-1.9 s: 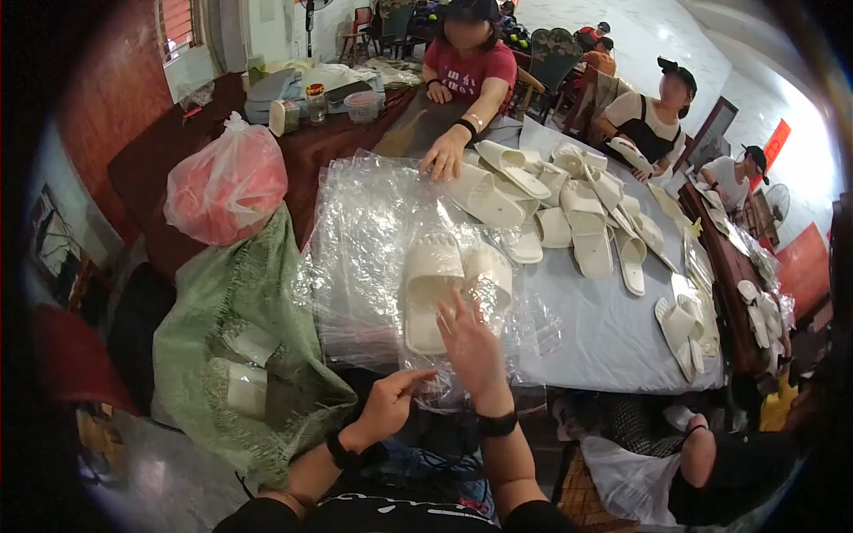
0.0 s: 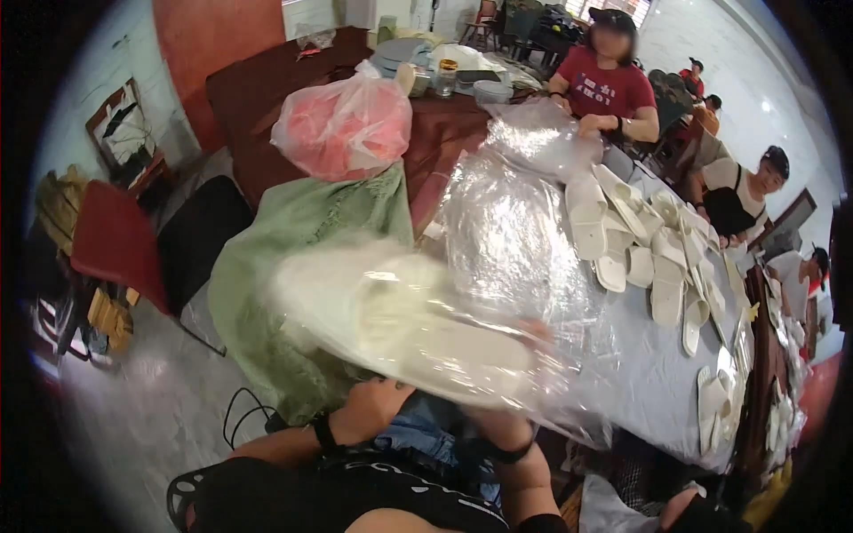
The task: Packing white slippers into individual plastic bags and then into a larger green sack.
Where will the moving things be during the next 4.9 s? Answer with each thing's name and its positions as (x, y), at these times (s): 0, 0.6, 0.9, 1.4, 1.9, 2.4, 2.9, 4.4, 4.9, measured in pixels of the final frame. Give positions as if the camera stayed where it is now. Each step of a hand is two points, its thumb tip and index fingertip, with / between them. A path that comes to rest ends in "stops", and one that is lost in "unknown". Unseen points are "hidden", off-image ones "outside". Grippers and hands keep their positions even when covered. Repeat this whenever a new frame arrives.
bagged pair of white slippers: (400, 326) (327, 330) (339, 329) stops
pair of white slippers: (668, 277) (668, 277) (668, 277) (668, 277) (660, 252) (718, 244) (668, 324) (615, 366) (506, 403)
clear plastic bag: (513, 247) (513, 247) (513, 247) (513, 247) (513, 247) (513, 247) (513, 247) (513, 247) (525, 274)
large green woven sack: (300, 253) (332, 260) (346, 249) stops
left hand: (401, 400)/(413, 374) (385, 406)/(402, 408) (405, 373)/(424, 367) (481, 366)/(495, 338) (477, 343)/(486, 316) (480, 344)/(489, 316) (489, 375)/(501, 353) (481, 362)/(499, 341) (473, 328)/(484, 311)
right hand: (492, 357)/(498, 320) (382, 370)/(379, 366) (422, 330)/(414, 306) (663, 289)/(679, 297) (655, 276)/(660, 274) (716, 278)/(715, 268) (687, 352)/(684, 342) (604, 398)/(616, 369) (513, 449)/(510, 413)

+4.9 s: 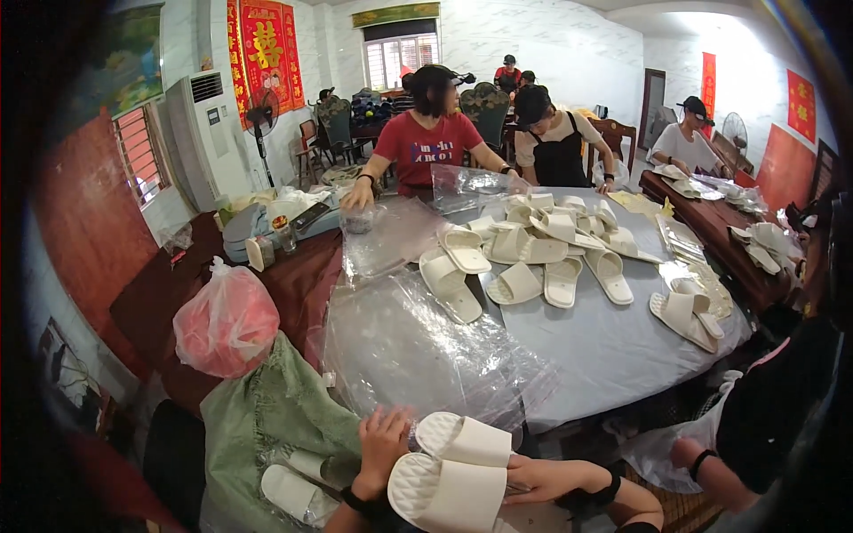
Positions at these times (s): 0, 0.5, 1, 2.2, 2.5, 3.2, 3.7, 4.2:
pair of white slippers: (457, 476) (478, 446) (472, 401) (457, 369) (458, 371) (457, 367) (450, 372) (453, 380)
clear plastic bag: (426, 360) (441, 370) (474, 375) (464, 380) (466, 382) (461, 381) (453, 387) (454, 394)
left hand: (410, 430)/(409, 411) (413, 441)/(413, 413) (459, 451)/(435, 417) (421, 439)/(416, 419) (415, 441)/(402, 417) (433, 453)/(419, 419) (408, 442)/(409, 422) (393, 436)/(396, 423)
right hand: (501, 502)/(474, 478) (498, 475)/(486, 449) (471, 446)/(473, 434) (442, 430)/(434, 404) (452, 444)/(449, 414) (474, 424)/(474, 400) (484, 435)/(487, 412) (511, 440)/(534, 414)

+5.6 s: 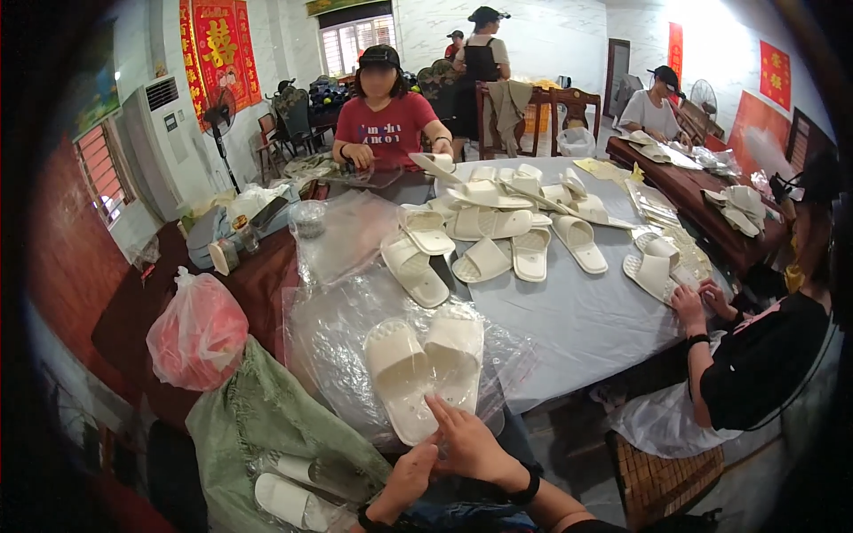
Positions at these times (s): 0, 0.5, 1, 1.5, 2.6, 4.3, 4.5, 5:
pair of white slippers: (426, 369) (419, 380) (433, 354) (307, 484) hidden (259, 482) stops
clear plastic bag: (431, 380) (423, 391) (437, 360) (306, 487) hidden (260, 490) stops
stack of clear plastic bags: hidden (739, 236) (739, 236) (739, 236) (739, 236) (739, 236) (739, 236) (415, 328)
large green woven sack: (264, 429) (264, 429) (264, 429) (269, 443) (247, 438) stops
left hand: (429, 447)/(437, 434) (436, 468)/(436, 449) (318, 479)/(303, 461) (260, 510)/(242, 505) (223, 521)/(222, 509) (338, 413)/(333, 397) (362, 404)/(347, 389) (426, 381)/(369, 378)
right hand: (429, 456)/(430, 397) (441, 450)/(414, 422) (487, 400)/(484, 384) (388, 477)/(381, 457) (258, 517)/(263, 513) (378, 508)/(375, 484) (399, 434)/(394, 400) (491, 283)/(511, 246)

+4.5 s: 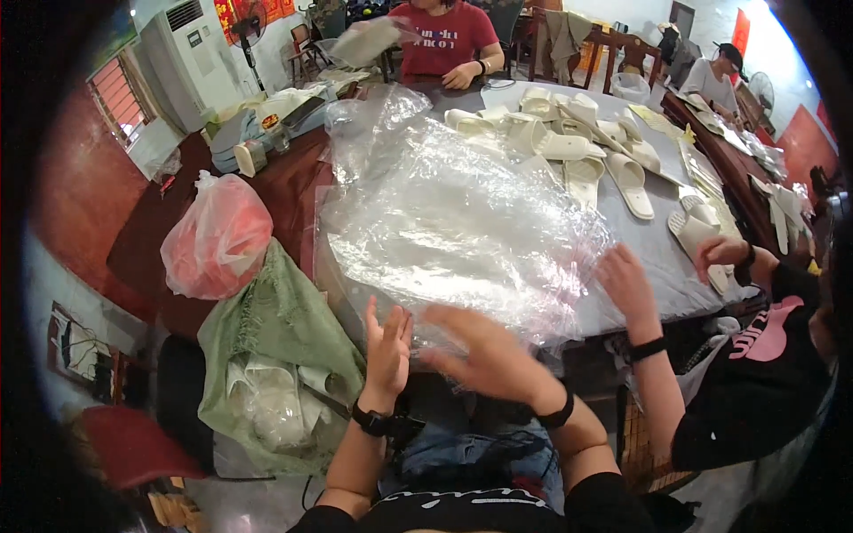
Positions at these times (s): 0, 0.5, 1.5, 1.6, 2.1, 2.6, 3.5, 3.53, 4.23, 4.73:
pair of white slippers: (605, 183) (605, 183) (605, 183) (605, 183) (605, 183) (605, 183) (615, 252) (610, 255) (595, 252) (592, 240)
stack of clear plastic bags: (460, 240) (445, 243) (408, 271) (413, 270) (412, 255) (399, 262) stops
left hand: (393, 316)/(376, 299) (463, 298)/(400, 289) (349, 298)/(320, 271) (358, 293)/(329, 270) (415, 344)/(410, 307) (443, 363)/(441, 335) (441, 368)/(441, 337) (441, 368)/(441, 337) (433, 371)/(434, 342) (426, 369)/(423, 339)
right hand: (433, 355)/(432, 316) (539, 206)/(563, 174) (476, 242)/(496, 226) (495, 243)/(504, 229) (495, 304)/(517, 275) (548, 228)/(560, 210) (632, 336)/(636, 313) (631, 345)/(635, 319) (582, 255)/(607, 231) (592, 230)/(592, 230)

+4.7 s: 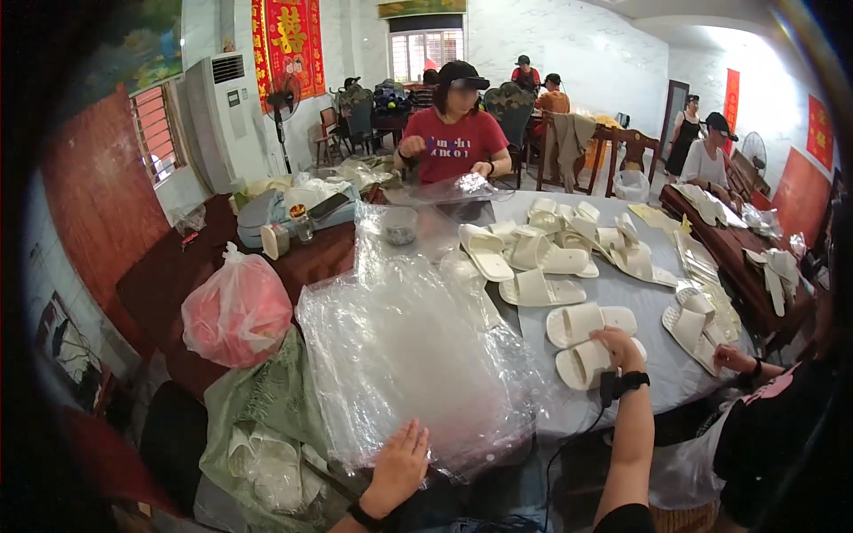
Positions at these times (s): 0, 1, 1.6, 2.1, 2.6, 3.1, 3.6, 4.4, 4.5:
pair of white slippers: (592, 344) (491, 441) (479, 408) (453, 357) (448, 369) (418, 382) (429, 370) (253, 451) (253, 440)
clear plastic bag: (420, 373) (438, 370) (461, 379) (462, 383) (452, 384) (434, 388) (455, 376) (262, 465) (258, 454)
large green woven sack: (263, 426) (263, 426) (263, 426) (263, 426) (263, 426) (263, 426) (263, 426) (254, 442) (252, 437)
left hand: (430, 459)/(431, 433) (423, 429)/(424, 401) (445, 466)/(455, 441) (426, 461)/(407, 422) (417, 441)/(405, 409) (437, 456)/(436, 421) (265, 478)/(242, 452) (167, 466)/(167, 457) (175, 472)/(173, 463)
right hand: (592, 335)/(592, 334) (532, 444)/(505, 435) (480, 450)/(480, 412) (451, 379)/(441, 359) (448, 494)/(445, 449) (469, 426)/(454, 389) (499, 398)/(502, 372) (289, 477)/(274, 457) (285, 490)/(260, 475)

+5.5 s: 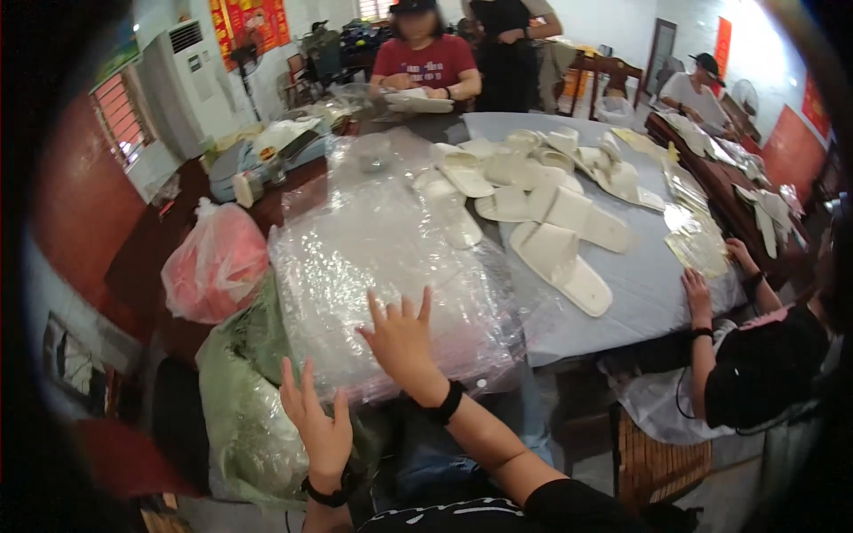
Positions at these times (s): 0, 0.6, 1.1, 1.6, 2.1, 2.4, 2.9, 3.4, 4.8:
pair of white slippers: (569, 243) (569, 243) (561, 245) (569, 292) (566, 291) (554, 295) (467, 417) (470, 356) (454, 347)
clear plastic bag: (397, 286) (397, 286) (397, 286) (397, 286) (397, 286) (397, 286) (406, 306) (412, 302) (412, 303)
left hand: (340, 394)/(312, 363) (395, 377)/(386, 352) (408, 376)/(397, 347) (405, 377)/(394, 350) (408, 378)/(391, 351) (409, 376)/(390, 351) (389, 362)/(390, 342) (399, 364)/(402, 344) (396, 358)/(391, 332)
right hand: (366, 327)/(374, 291) (451, 342)/(451, 323) (552, 246)/(575, 241) (592, 297)/(603, 274) (566, 281)/(561, 274) (604, 298)/(589, 286) (543, 384)/(499, 392) (533, 368)/(505, 345) (488, 393)/(473, 346)

